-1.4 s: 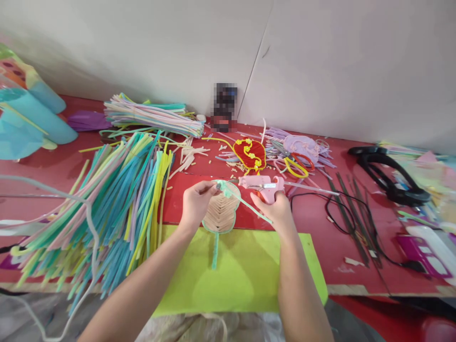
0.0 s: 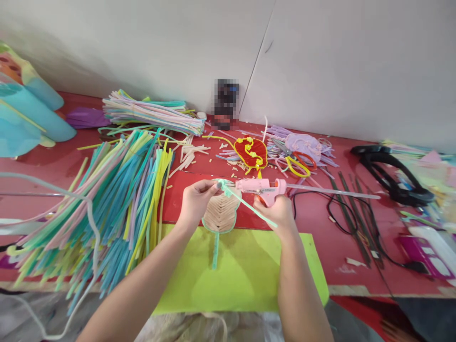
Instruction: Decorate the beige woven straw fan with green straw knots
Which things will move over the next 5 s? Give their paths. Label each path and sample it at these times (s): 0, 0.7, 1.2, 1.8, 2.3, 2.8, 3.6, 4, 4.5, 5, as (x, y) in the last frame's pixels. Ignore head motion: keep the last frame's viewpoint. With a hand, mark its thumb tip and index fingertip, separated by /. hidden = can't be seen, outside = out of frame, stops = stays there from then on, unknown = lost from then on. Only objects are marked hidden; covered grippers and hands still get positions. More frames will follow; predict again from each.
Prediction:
pink hot glue gun: (264, 189) (263, 189) (263, 189) (263, 188) (280, 181) (300, 177) (286, 187) stops
right hand: (255, 198)/(259, 204) (257, 200)/(261, 208) (258, 201)/(262, 208) (255, 201)/(258, 202) (272, 186)/(275, 197) (296, 177)/(292, 191) (230, 192)/(232, 186) (232, 191)/(231, 189) stops

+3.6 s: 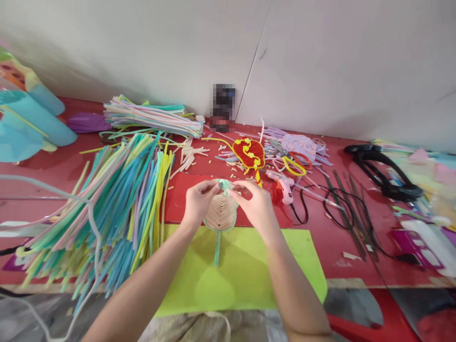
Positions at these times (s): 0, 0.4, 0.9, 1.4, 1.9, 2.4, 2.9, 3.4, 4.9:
mint green knot with long tail: (225, 186) (227, 187) (227, 188) (227, 188) (228, 188) (228, 188) (228, 188) (234, 200) (236, 230)
left hand: (221, 185)/(222, 184) (225, 188)/(224, 187) (224, 187)/(224, 186) (225, 188)/(224, 187) (228, 190)/(226, 187) (228, 190)/(225, 187) (227, 190)/(225, 188) (222, 217)/(236, 208) (233, 233)/(229, 224)
right hand: (230, 191)/(232, 185) (232, 190)/(231, 189) (232, 191)/(231, 189) (232, 192)/(231, 189) (233, 192)/(232, 190) (233, 191)/(232, 190) (232, 192)/(230, 189) (254, 207)/(251, 207) (255, 239)/(248, 232)

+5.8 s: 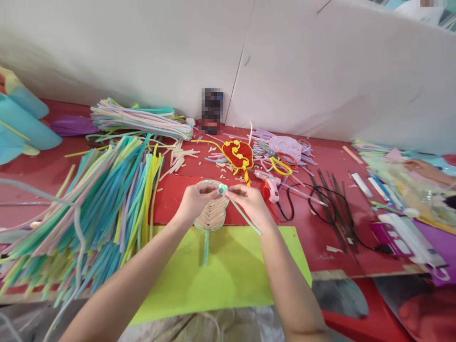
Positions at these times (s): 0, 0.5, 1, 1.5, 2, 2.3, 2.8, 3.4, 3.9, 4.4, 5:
mint green knot with long tail: (223, 190) (220, 189) (219, 189) (219, 190) (212, 183) (213, 185) (215, 186) (217, 190) (217, 195) (212, 185) (220, 197)
left hand: (222, 191)/(221, 188) (218, 187)/(219, 186) (217, 188)/(217, 186) (216, 192)/(216, 189) (208, 185)/(206, 181) (210, 186)/(210, 183) (211, 187)/(212, 184) (205, 208)/(217, 199) (209, 211)/(221, 204) (205, 187)/(206, 184) (215, 197)/(218, 195)
right hand: (227, 194)/(226, 191) (224, 191)/(223, 189) (222, 191)/(222, 190) (222, 193)/(222, 191) (265, 194)/(262, 190) (237, 201)/(232, 197) (236, 188)/(234, 184) (240, 185)/(237, 185) (231, 202)/(226, 205) (239, 206)/(236, 203) (233, 194)/(229, 193)

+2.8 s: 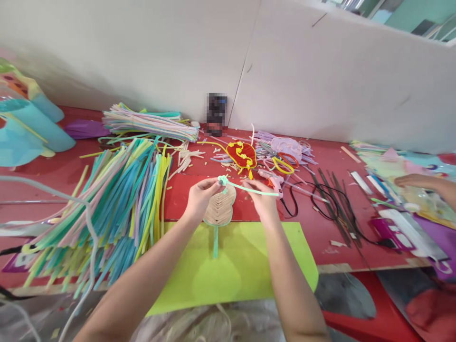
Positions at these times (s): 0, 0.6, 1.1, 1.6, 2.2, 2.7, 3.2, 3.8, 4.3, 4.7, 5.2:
mint green knot with long tail: (224, 181) (228, 184) (228, 189) (222, 180) (230, 191) (233, 196) (229, 191) (231, 167) (230, 171) stops
left hand: (221, 182)/(221, 181) (216, 201)/(228, 192) (220, 204)/(232, 196) (216, 182)/(217, 180) (226, 190)/(228, 189) (227, 193)/(230, 184) (228, 186)/(232, 181) (224, 167)/(226, 165) (227, 176)/(228, 170) (224, 175)/(227, 174) (224, 176)/(227, 175)
right hand: (244, 183)/(241, 181) (249, 179)/(246, 180) (242, 194)/(236, 198) (249, 198)/(246, 196) (244, 186)/(239, 186) (237, 193)/(235, 193) (234, 190)/(233, 189) (238, 165)/(235, 166) (236, 171)/(233, 170) (235, 173)/(232, 173) (235, 175)/(232, 174)

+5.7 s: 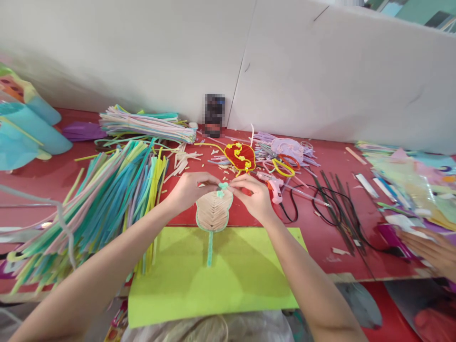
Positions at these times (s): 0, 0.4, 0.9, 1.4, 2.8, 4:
mint green knot with long tail: (224, 187) (224, 199) (211, 220) (212, 222) (219, 222) (217, 220)
left hand: (216, 186)/(219, 185) (202, 185)/(202, 188) (206, 195)/(210, 184) unknown
right hand: (232, 189)/(229, 188) (233, 211)/(226, 204) (219, 230)/(212, 226) (225, 232)/(217, 227) (232, 227)/(226, 226) (229, 223)/(225, 222)

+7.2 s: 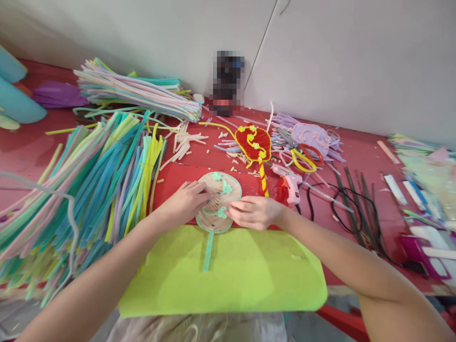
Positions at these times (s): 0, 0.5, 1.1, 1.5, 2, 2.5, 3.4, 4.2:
mint green knot with long tail: (222, 212) (222, 208) (220, 214) (218, 217) (219, 217) (216, 219) (216, 219) (221, 218)
left hand: (205, 200)/(218, 197) (205, 201)/(217, 199) (206, 201)/(218, 198) (206, 201)/(219, 197) (208, 208)/(219, 198) (202, 202)/(218, 198) (204, 194)/(218, 196) (209, 212)/(219, 198)
right hand: (237, 219)/(230, 216) (236, 214)/(231, 212) (235, 221)/(228, 217) (233, 226)/(226, 220) (234, 226)/(227, 221) (231, 227)/(224, 221) (231, 227)/(225, 221) (237, 228)/(230, 222)

